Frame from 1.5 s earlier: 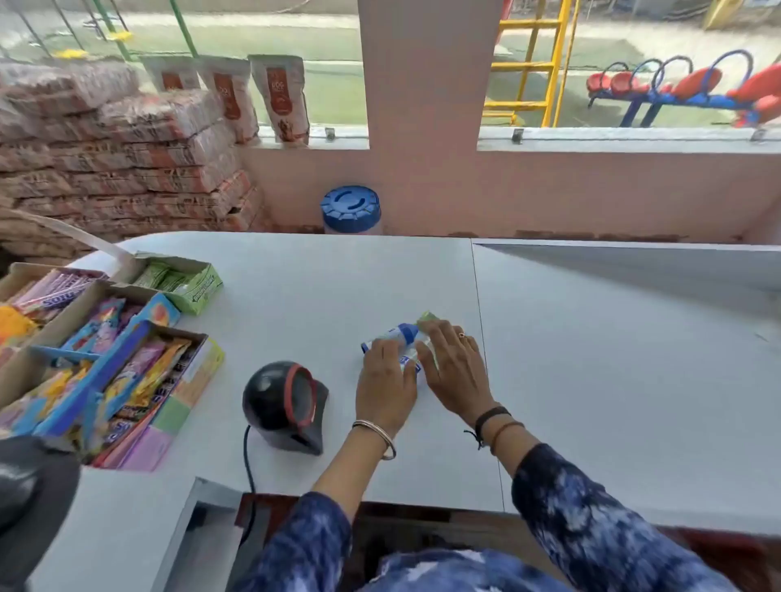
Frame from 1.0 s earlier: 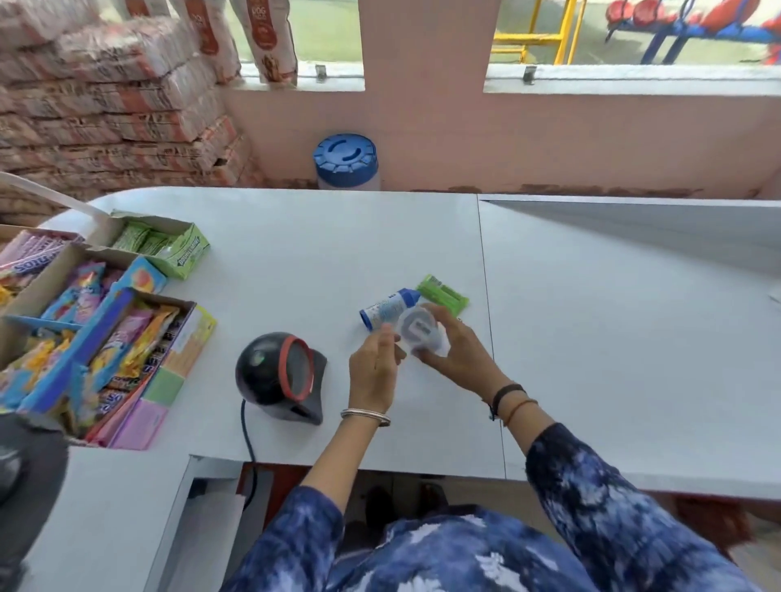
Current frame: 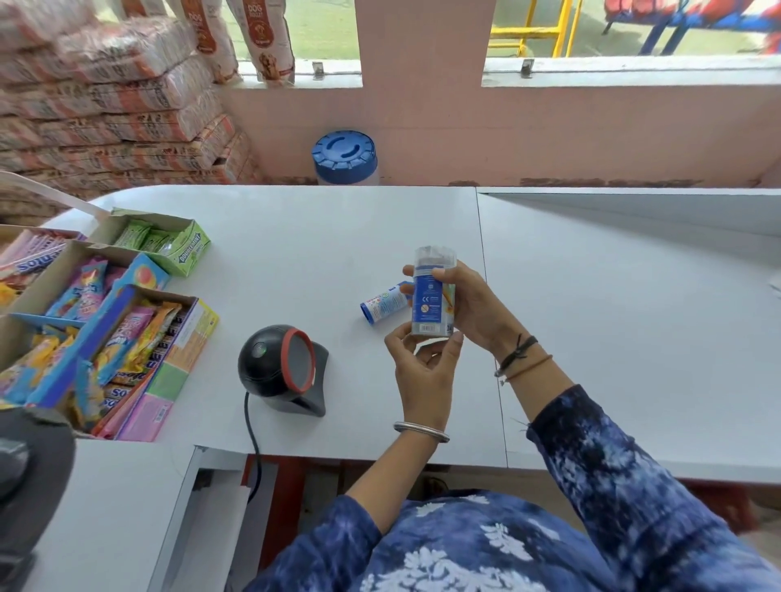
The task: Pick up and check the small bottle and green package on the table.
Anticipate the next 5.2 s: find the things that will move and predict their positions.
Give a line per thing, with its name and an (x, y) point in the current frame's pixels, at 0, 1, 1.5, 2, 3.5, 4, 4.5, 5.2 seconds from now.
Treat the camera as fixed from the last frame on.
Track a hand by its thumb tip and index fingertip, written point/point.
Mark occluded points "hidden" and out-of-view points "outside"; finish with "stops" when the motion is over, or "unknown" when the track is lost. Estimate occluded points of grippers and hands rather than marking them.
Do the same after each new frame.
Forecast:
clear small bottle with blue label: (433, 293) (322, 318) (404, 232) stops
small bottle with blue cap: (386, 304) (386, 304) (385, 297) (382, 277) (359, 321) (383, 266) stops
small green package: (433, 283) (433, 283) (433, 283) (433, 283) (433, 283) (437, 283) (420, 297) (357, 363)
left hand: (459, 332)/(422, 321) (330, 352)/(327, 329) (382, 333)/(362, 298) (383, 300)/(388, 307) (379, 344)/(349, 329) (397, 280)/(380, 270) (417, 311)/(419, 303) (352, 365)/(364, 355)
right hand: (434, 270)/(419, 258) (306, 331)/(318, 279) (392, 244)/(417, 206) (404, 234)/(428, 222) (343, 322)/(365, 295) (440, 289)/(463, 281) (426, 298)/(429, 289) (360, 381)/(358, 360)

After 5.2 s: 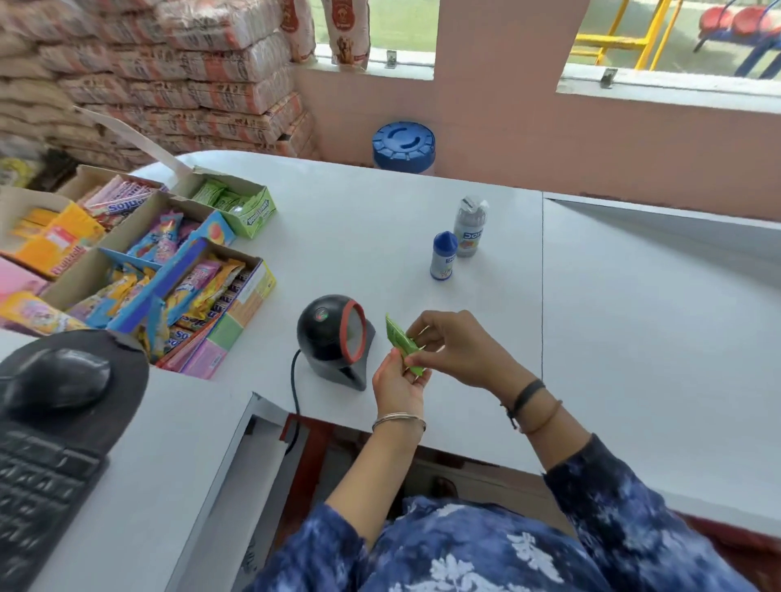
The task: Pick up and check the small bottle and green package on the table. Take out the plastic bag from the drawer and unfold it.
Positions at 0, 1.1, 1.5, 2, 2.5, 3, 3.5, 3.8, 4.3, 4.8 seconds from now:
small green package: (405, 345) (495, 283) stops
white plastic bag with red print: hidden hidden hidden outside outside (436, 470) (600, 111) (536, 116) (500, 147) (530, 106)
left hand: (399, 347)/(413, 339) (470, 334)/(474, 319) (348, 487)/(352, 464) outside outside (467, 390)/(451, 381) (539, 45)/(527, 23) (528, 106)/(537, 108) (488, 144)/(483, 139) (446, 121)/(425, 95)
right hand: (409, 363)/(410, 341) (501, 323)/(488, 301) (386, 455)/(372, 434) outside outside/(269, 590) (522, 406)/(500, 380) outside/(703, 39) (568, 93)/(558, 94) (524, 134)/(534, 142) (626, 62)/(625, 55)

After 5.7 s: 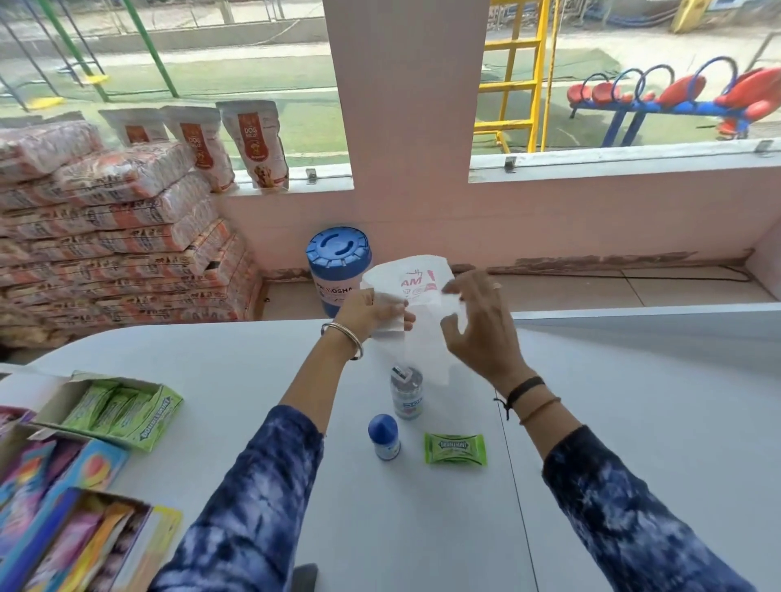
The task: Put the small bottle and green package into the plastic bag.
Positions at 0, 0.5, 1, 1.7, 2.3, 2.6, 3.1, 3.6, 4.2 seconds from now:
clear small bottle with blue label: (406, 392) (425, 346) (421, 330) (414, 339) (414, 339) (414, 339) (414, 339) (406, 345) (406, 313)
small bottle with blue cap: (384, 437) (384, 437) (384, 437) (418, 358) (396, 377) (396, 377) (396, 377) (401, 378) hidden
small green package: (455, 449) (455, 449) (455, 449) (455, 449) (451, 457) (426, 388) (393, 371) hidden hidden
white plastic bag with red print: (415, 305) (404, 323) (409, 334) (405, 342) (415, 352) (411, 351) (394, 347) (398, 344) (402, 304)
left hand: (404, 309)/(408, 309) (393, 339)/(395, 333) (374, 347)/(378, 337) (375, 366)/(379, 360) (379, 376)/(380, 369) (379, 378)/(381, 371) (377, 375)/(379, 369) (388, 316)/(381, 324) (374, 227)/(370, 248)
right hand: (451, 317)/(448, 292) (418, 356)/(434, 316) (429, 330)/(431, 311) (412, 371)/(428, 351) (472, 467)/(470, 434) (433, 396)/(443, 391) (452, 345)/(477, 334) (435, 284)/(451, 294) (422, 211)/(452, 220)

